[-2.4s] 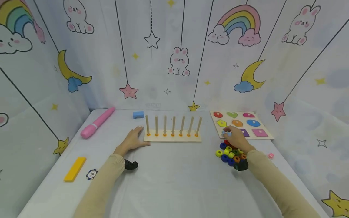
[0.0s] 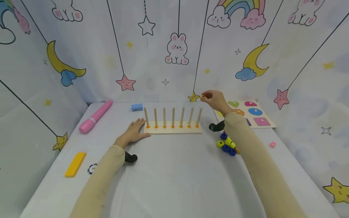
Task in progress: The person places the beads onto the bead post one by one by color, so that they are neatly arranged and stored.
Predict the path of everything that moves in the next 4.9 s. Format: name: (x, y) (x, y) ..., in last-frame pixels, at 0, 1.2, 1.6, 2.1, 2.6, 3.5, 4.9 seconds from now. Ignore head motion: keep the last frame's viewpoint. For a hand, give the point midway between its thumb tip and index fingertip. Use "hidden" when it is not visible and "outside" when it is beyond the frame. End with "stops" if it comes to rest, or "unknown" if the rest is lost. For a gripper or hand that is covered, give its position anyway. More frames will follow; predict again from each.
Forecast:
orange bead: (203, 97) (144, 108) (148, 126) stops
orange bead: (249, 145) (249, 145) (249, 145) (249, 145) (249, 145) (249, 145) (243, 126)
right hand: (203, 97) (143, 107) (146, 106) (171, 98) (206, 100) (237, 127) (243, 126)

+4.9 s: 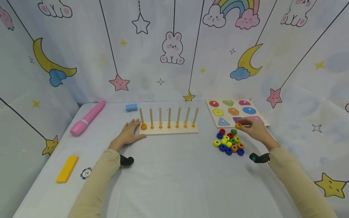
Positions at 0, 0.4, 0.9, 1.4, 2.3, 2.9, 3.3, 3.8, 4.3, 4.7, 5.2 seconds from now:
orange bead: (238, 125) (209, 105) (174, 95) (145, 104) (143, 124) stops
right hand: (239, 125) (211, 104) (174, 94) (145, 102) (143, 106) (179, 97) (205, 100) (223, 115) (239, 130) (244, 141) (241, 144)

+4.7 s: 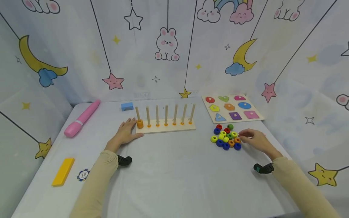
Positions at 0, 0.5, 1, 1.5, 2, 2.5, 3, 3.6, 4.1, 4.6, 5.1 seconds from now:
orange bead: (237, 140) (236, 141) (238, 139) (228, 121) (196, 95) (163, 97) (138, 103) (136, 105) (139, 119) stops
right hand: (241, 136) (238, 140) (238, 139) (229, 120) (196, 95) (162, 97) (137, 103) (135, 105) (142, 100) (177, 91) (208, 98)

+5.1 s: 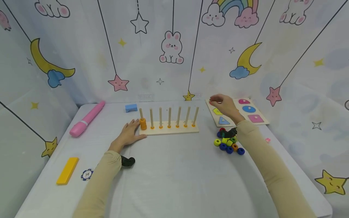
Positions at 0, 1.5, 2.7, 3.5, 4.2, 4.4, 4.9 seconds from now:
orange bead: (234, 147) (234, 147) (234, 139) (198, 98) (157, 97) (147, 101) (140, 107)
right hand: (212, 100) (237, 136) (235, 138) (198, 96) (158, 95) (147, 98) (139, 104)

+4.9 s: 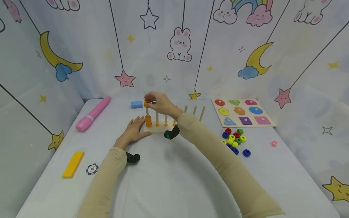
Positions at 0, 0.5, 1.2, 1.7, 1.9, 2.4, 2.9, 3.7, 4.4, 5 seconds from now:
orange bead: (147, 104) (146, 105) (148, 115) stops
green bead: (240, 131) (240, 131) (240, 131) (240, 131) (240, 131) (240, 131) (241, 131) (239, 122) (209, 96) (165, 102)
right hand: (146, 102) (145, 103) (157, 97) (200, 90) (214, 96) (238, 113) (242, 128) (239, 121) (207, 95) (164, 100)

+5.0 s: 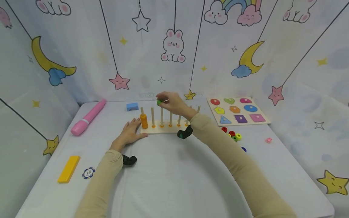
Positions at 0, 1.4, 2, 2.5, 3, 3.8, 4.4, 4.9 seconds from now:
green bead: (160, 103) (154, 125) stops
green bead: (235, 139) (235, 139) (235, 139) (235, 139) (235, 139) (234, 138) (222, 115) (195, 97)
right hand: (159, 101) (164, 100) (204, 97) (225, 115) (237, 128) (235, 139) (223, 116) (197, 96)

